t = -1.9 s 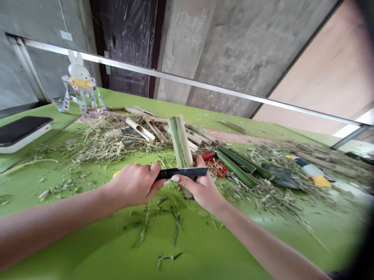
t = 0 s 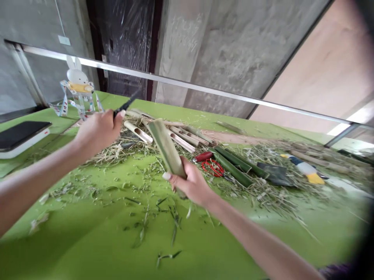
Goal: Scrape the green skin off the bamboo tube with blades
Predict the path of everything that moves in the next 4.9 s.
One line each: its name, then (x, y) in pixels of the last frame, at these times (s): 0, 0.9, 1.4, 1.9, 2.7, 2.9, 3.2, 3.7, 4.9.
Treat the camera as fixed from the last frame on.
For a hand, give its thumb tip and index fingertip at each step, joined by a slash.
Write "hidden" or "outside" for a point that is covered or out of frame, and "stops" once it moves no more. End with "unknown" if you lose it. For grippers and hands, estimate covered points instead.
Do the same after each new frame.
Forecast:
partly scraped green bamboo tube: (169, 156) (185, 157) (180, 161) (206, 149) (215, 146) (221, 146) (224, 148) (219, 148) (209, 154)
black-bladed knife with yellow handle: (116, 114) (158, 165) (109, 104) (131, 140) (207, 125) (209, 116) (200, 129) (195, 133) (185, 145)
left hand: (125, 114)/(116, 123) (158, 169)/(150, 166) (125, 108)/(119, 120) (137, 145)/(127, 145) (210, 132)/(199, 134) (214, 126)/(206, 124) (207, 133)/(197, 137) (200, 136)/(189, 137) (193, 151)/(175, 149)
right hand: (166, 176)/(168, 164) (173, 170)/(178, 170) (170, 174)/(174, 163) (199, 147)/(198, 147) (225, 128)/(213, 135) (243, 124)/(219, 131) (250, 120)/(221, 130) (222, 126)/(219, 127) (207, 122)/(205, 134)

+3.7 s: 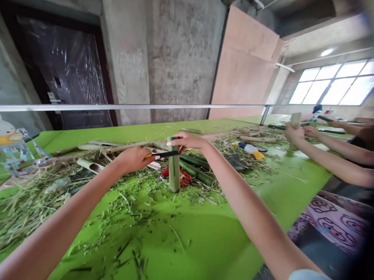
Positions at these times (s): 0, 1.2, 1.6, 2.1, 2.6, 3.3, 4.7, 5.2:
partly scraped green bamboo tube: (174, 165) (160, 178) (160, 177) (160, 175) (163, 171) (155, 170) (147, 167) (148, 160)
black-bladed knife with yellow handle: (151, 156) (140, 174) (139, 169) (140, 187) (139, 192) (137, 195) (134, 194) (136, 187)
left hand: (155, 158)/(148, 161) (146, 179)/(133, 181) (144, 171)/(132, 172) (142, 190)/(135, 188) (139, 195)/(138, 189) (136, 199)/(136, 193) (132, 199)/(129, 196) (132, 195)/(128, 192)
right hand: (169, 144)/(170, 145) (148, 148)/(152, 158) (150, 147)/(152, 158) (150, 152)/(153, 155) (156, 150)/(157, 154) (155, 134)/(151, 153) (145, 188)/(146, 172) (146, 184)/(147, 169)

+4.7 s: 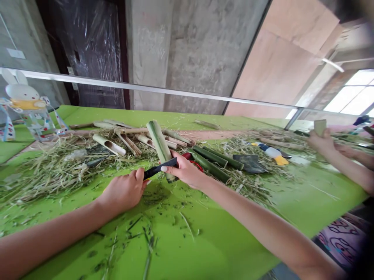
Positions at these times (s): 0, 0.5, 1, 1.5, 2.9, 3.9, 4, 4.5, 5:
partly scraped green bamboo tube: (162, 150) (165, 143) (178, 135) (191, 134) (180, 135) (175, 144) (180, 138) (187, 133) (188, 134)
black-bladed knife with yellow handle: (146, 174) (148, 169) (150, 133) (157, 134) (165, 149) (131, 121) (142, 124) (166, 147) (167, 146)
left hand: (143, 179)/(140, 176) (143, 175)/(139, 172) (153, 137)/(147, 134) (162, 135)/(157, 132) (169, 152)/(160, 151) (136, 118)/(130, 129) (148, 124)/(141, 132) (170, 149)/(160, 149) (171, 149)/(160, 147)
right hand: (159, 171)/(160, 156) (161, 166)/(162, 152) (176, 146)/(175, 144) (182, 144)/(182, 137) (175, 148)/(176, 143) (167, 157)/(170, 144) (174, 152)/(176, 141) (181, 144)/(180, 142) (181, 144)/(180, 146)

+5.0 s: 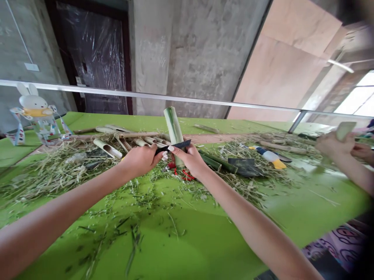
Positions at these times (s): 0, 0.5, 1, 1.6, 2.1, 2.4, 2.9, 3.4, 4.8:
partly scraped green bamboo tube: (176, 138) (171, 145) (180, 142) (181, 140) (183, 137) (183, 138) (189, 137) (186, 142) (183, 140)
black-bladed knife with yellow handle: (158, 150) (149, 137) (143, 133) (159, 151) (159, 148) (158, 148) (164, 141) (142, 121) (157, 148)
left hand: (161, 153)/(153, 151) (151, 137)/(142, 141) (148, 132)/(141, 138) (161, 153)/(154, 149) (162, 152)/(154, 148) (162, 151)/(153, 146) (170, 145)/(160, 139) (146, 122)/(139, 128) (163, 149)/(152, 145)
right hand: (169, 147)/(170, 149) (164, 158)/(165, 151) (173, 149)/(174, 141) (173, 152)/(177, 142) (172, 149)/(177, 142) (172, 149)/(177, 141) (179, 140)/(186, 141) (173, 147)/(179, 141) (171, 148)/(176, 140)

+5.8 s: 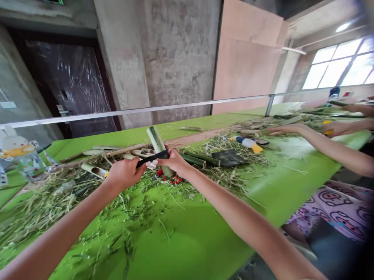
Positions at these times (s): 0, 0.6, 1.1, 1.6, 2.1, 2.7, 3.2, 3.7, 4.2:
partly scraped green bamboo tube: (161, 151) (159, 155) (154, 164) (158, 161) (160, 158) (163, 157) (163, 159) (164, 158) (159, 170)
black-bladed knife with yellow handle: (141, 163) (141, 169) (119, 161) (141, 174) (144, 169) (149, 163) (151, 165) (149, 163) (137, 153)
left hand: (145, 164)/(137, 167) (148, 169)/(140, 174) (123, 159)/(118, 168) (143, 174)/(138, 176) (145, 171)/(139, 174) (153, 163)/(146, 165) (152, 165)/(148, 170) (152, 164)/(145, 167) (136, 152)/(133, 157)
right hand: (152, 162)/(156, 150) (152, 162)/(155, 155) (148, 174)/(148, 161) (151, 169)/(153, 160) (152, 166)/(155, 160) (156, 160)/(160, 159) (154, 162)/(157, 160) (155, 161)/(157, 161) (149, 167)/(153, 170)

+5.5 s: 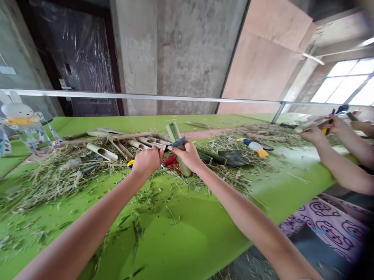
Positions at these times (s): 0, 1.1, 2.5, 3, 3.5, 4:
black-bladed knife with yellow handle: (161, 149) (127, 129) (158, 150) (159, 148) (137, 131) (160, 147)
left hand: (162, 149)/(154, 153) (134, 128)/(129, 140) (164, 153)/(156, 156) (166, 149)/(156, 151) (148, 129)/(138, 137) (166, 149)/(156, 151)
right hand: (168, 147)/(172, 149) (165, 150)/(169, 148) (173, 151)/(175, 142) (173, 144)/(178, 143) (169, 149)/(173, 142) (175, 145)/(179, 141)

